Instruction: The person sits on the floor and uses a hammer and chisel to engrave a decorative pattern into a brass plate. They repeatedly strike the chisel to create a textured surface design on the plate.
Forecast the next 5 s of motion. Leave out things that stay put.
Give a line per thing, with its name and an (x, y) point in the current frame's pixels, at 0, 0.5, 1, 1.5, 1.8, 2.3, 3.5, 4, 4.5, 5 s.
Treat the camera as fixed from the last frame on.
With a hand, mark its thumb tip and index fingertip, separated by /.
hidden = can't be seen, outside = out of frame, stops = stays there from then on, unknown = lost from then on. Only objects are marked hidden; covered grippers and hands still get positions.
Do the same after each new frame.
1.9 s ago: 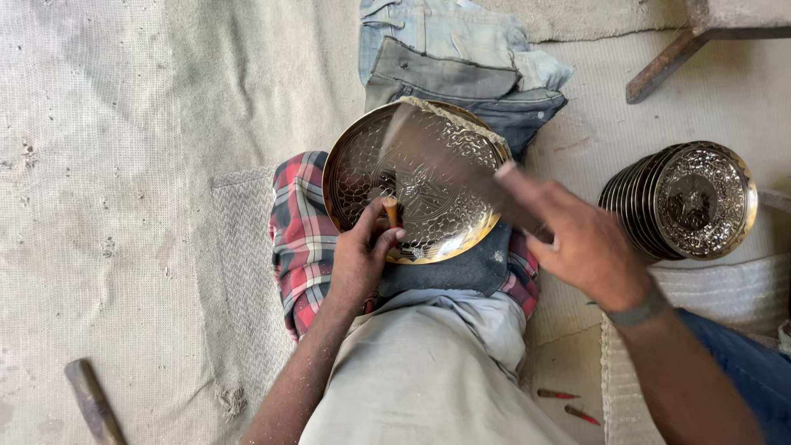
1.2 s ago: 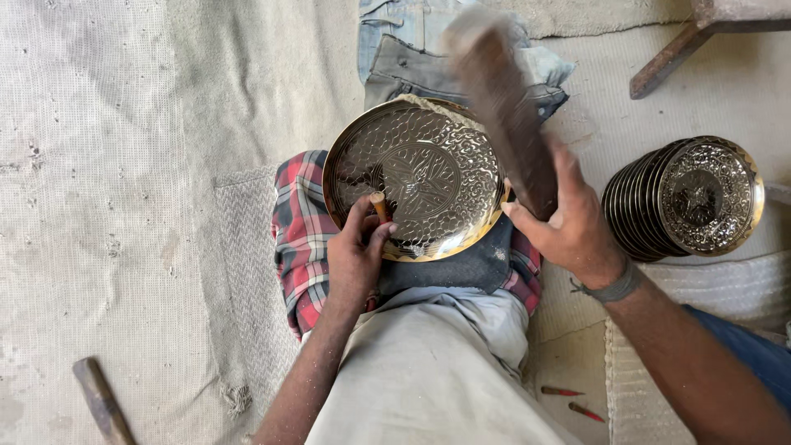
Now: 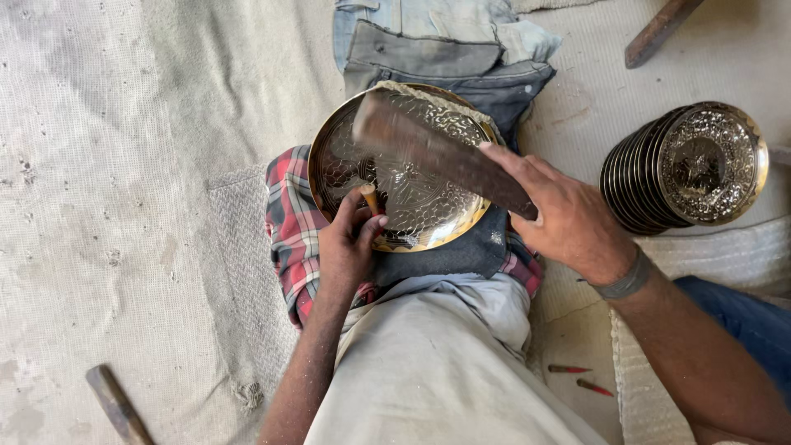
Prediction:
dark wooden bar mallet: (467, 167) (475, 183) (521, 183) (522, 217) (553, 197) (517, 211) (528, 216) (511, 233) (555, 220) (524, 233)
small orange and red chisel: (372, 201) (369, 200) (417, 201) (424, 202) (425, 202) (429, 202) (434, 205) (436, 208) (435, 207) (431, 203)
left hand: (384, 219)/(364, 188) (381, 215)/(359, 187) (416, 220)/(415, 184) (422, 224)/(428, 180) (424, 223)/(429, 182) (425, 223)/(434, 181) (426, 226)/(441, 186) (428, 225)/(446, 190) (426, 226)/(446, 193) (421, 222)/(436, 190)
right hand: (514, 206)/(480, 160) (520, 206)/(482, 151) (523, 242)/(538, 196) (548, 255)/(556, 203) (544, 253)/(563, 209) (543, 259)/(555, 218) (539, 272)/(555, 223) (531, 281)/(550, 235) (531, 279)/(554, 240) (529, 287)/(548, 243)

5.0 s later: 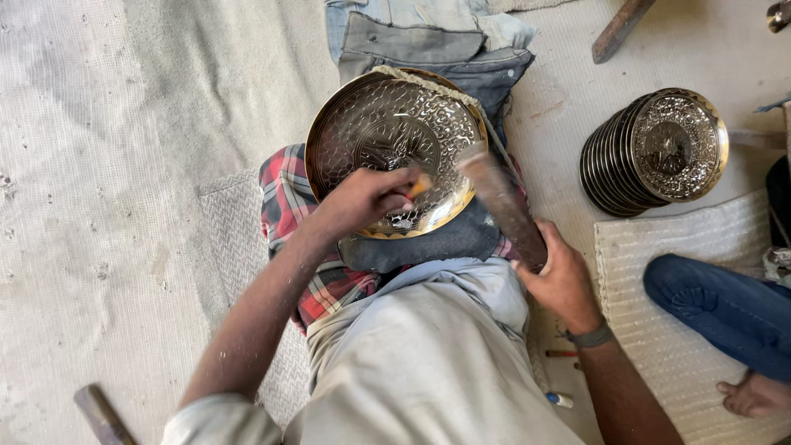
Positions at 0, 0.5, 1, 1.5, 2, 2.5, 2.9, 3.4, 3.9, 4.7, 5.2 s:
dark wooden bar mallet: (507, 213) (515, 174) (502, 191) (495, 203) (499, 203) (486, 203) (499, 196) (526, 168) (492, 186) stops
small orange and red chisel: (417, 189) (407, 189) (406, 187) (408, 189) (405, 187) (405, 190) (402, 186) stops
left hand: (409, 208)/(420, 176) (403, 207)/(407, 173) (400, 205)/(410, 173) (403, 208)/(414, 173) (403, 207)/(405, 173) (402, 207)/(410, 173) (402, 206)/(405, 173) (404, 208)/(404, 169) (400, 206)/(406, 171) (401, 201)/(402, 165) (401, 203)/(406, 171)
right hand: (517, 264)/(531, 219) (506, 235)/(518, 195) (516, 244)/(526, 192) (518, 242)/(525, 194) (512, 258)/(521, 210) (515, 238)/(529, 191) (522, 245)/(534, 197) (515, 229)/(522, 185) (524, 231)/(523, 184) (532, 232)/(538, 182) (524, 227)/(531, 174)

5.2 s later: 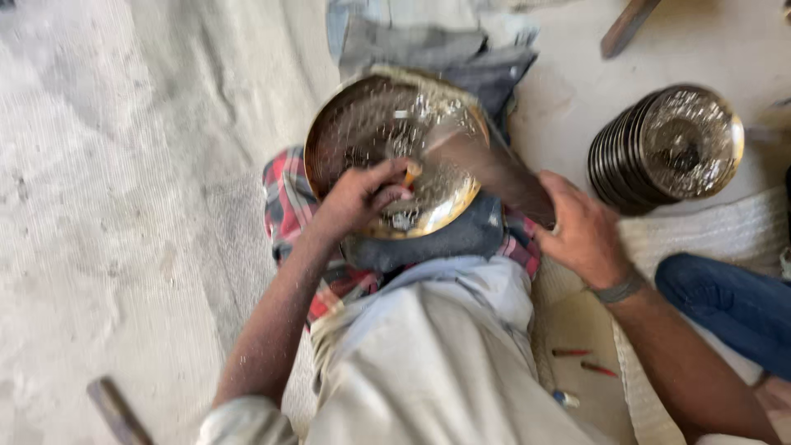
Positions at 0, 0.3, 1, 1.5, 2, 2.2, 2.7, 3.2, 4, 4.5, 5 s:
dark wooden bar mallet: (504, 180) (510, 180) (539, 157) (513, 192) (535, 170) (533, 172) (511, 202) (521, 191) (498, 197) (487, 93) (504, 199)
small orange and red chisel: (409, 177) (410, 178) (416, 181) (416, 186) (418, 184) (417, 185) (417, 189) (414, 188) (411, 191) (363, 170) (410, 177)
left hand: (406, 197)/(412, 165) (408, 195)/(410, 160) (414, 202)/(420, 163) (415, 204)/(424, 166) (413, 200)/(423, 166) (413, 202)/(424, 167) (416, 205)/(426, 170) (413, 207)/(417, 168) (410, 210)/(416, 174) (380, 187)/(357, 158) (407, 197)/(415, 158)
right hand: (532, 223)/(541, 169) (537, 227)/(547, 177) (539, 212)/(547, 164) (547, 218)/(553, 172) (538, 224)/(545, 178) (538, 223)/(545, 177) (540, 232)/(550, 182) (542, 241)/(555, 189) (533, 236)/(538, 185) (479, 163)/(505, 122) (507, 241)/(524, 200)

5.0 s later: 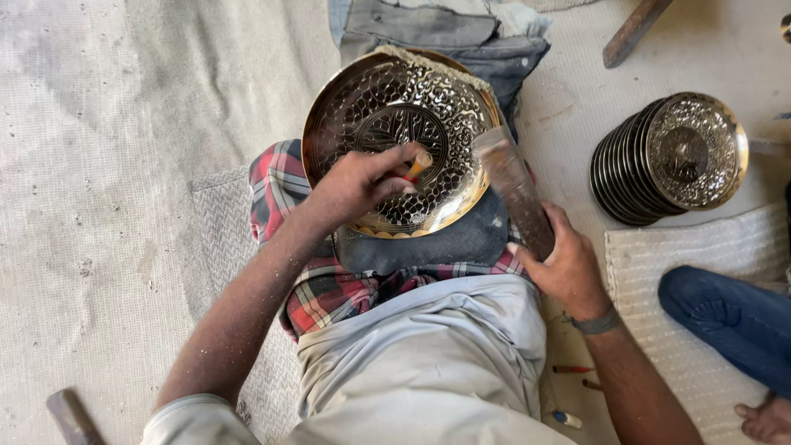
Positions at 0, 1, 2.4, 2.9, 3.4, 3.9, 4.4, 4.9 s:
dark wooden bar mallet: (517, 198) (540, 169) (567, 173) (509, 193) (594, 142) (482, 141) (497, 172) (491, 140)
small orange and red chisel: (415, 168) (413, 171) (423, 180) (420, 179) (376, 180) (379, 176) stops
left hand: (411, 190)/(422, 147) (408, 190)/(422, 149) (413, 201)/(433, 162) (410, 202)/(430, 165) (386, 193)/(368, 160) (385, 192)/(373, 157) stops
right hand: (520, 244)/(540, 198) (540, 214)/(549, 169) (538, 230)/(549, 187) (528, 232)/(537, 194) (489, 191)/(525, 155) (535, 195)/(501, 129) (541, 207)/(503, 145) (526, 203)/(496, 142)

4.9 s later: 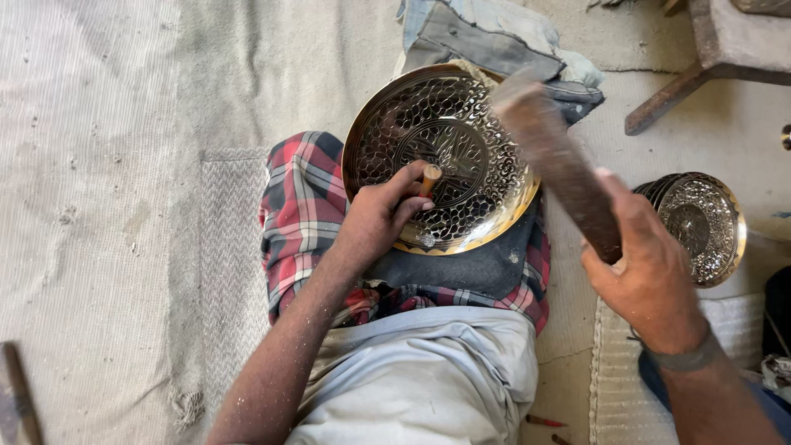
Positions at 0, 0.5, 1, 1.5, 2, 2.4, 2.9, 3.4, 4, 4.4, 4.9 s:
dark wooden bar mallet: (566, 176) (537, 203) (616, 230) (576, 243) (581, 248) (587, 253) (535, 159) (517, 167) (524, 197) (525, 217) (501, 204)
small orange and red chisel: (428, 183) (428, 180) (471, 194) (477, 199) (476, 202) (474, 206) (406, 193) (401, 200) stops
left hand: (428, 203)/(429, 166) (429, 198)/(430, 160) (460, 215)/(488, 178) (464, 220)/(492, 185) (464, 220)/(493, 186) (460, 222)/(492, 192) (413, 213)/(400, 179) (406, 217)/(394, 183) (409, 220)/(404, 186) stops
right hand: (581, 245)/(580, 179) (584, 257)/(583, 194) (561, 260)/(628, 224) (571, 289)/(619, 238) (557, 295)/(592, 244) (551, 299)/(591, 249) (519, 234)/(554, 180) (567, 237)/(547, 172) (576, 258)/(549, 191) (569, 263)/(539, 196) (550, 256)/(529, 186)

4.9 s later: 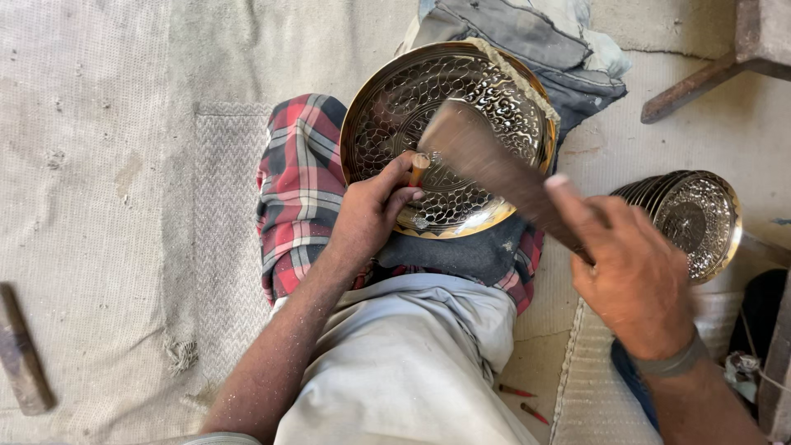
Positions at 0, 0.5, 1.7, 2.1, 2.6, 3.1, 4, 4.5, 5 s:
dark wooden bar mallet: (525, 188) (622, 101) (518, 188) (509, 180) (518, 182) (523, 195) (523, 212) (529, 182) (602, 125)
small orange and red chisel: (417, 172) (395, 176) (399, 180) (400, 177) (405, 178) (407, 180) (411, 183) (409, 177) (412, 176)
left hand: (414, 189)/(416, 154) (405, 196)/(392, 161) (404, 195)/(394, 158) (400, 194)/(398, 160) (406, 196)/(403, 163) (408, 197)/(406, 163) (409, 200)/(415, 165) (412, 198)/(408, 161) (416, 199)/(409, 159)
right hand: (566, 249)/(563, 175) (566, 210)/(611, 125) (576, 221)/(537, 162) (572, 240)/(541, 170) (572, 232)/(552, 162) (564, 241)/(561, 162) (558, 258)/(564, 183) (559, 235)/(580, 166) (566, 220)/(598, 145)

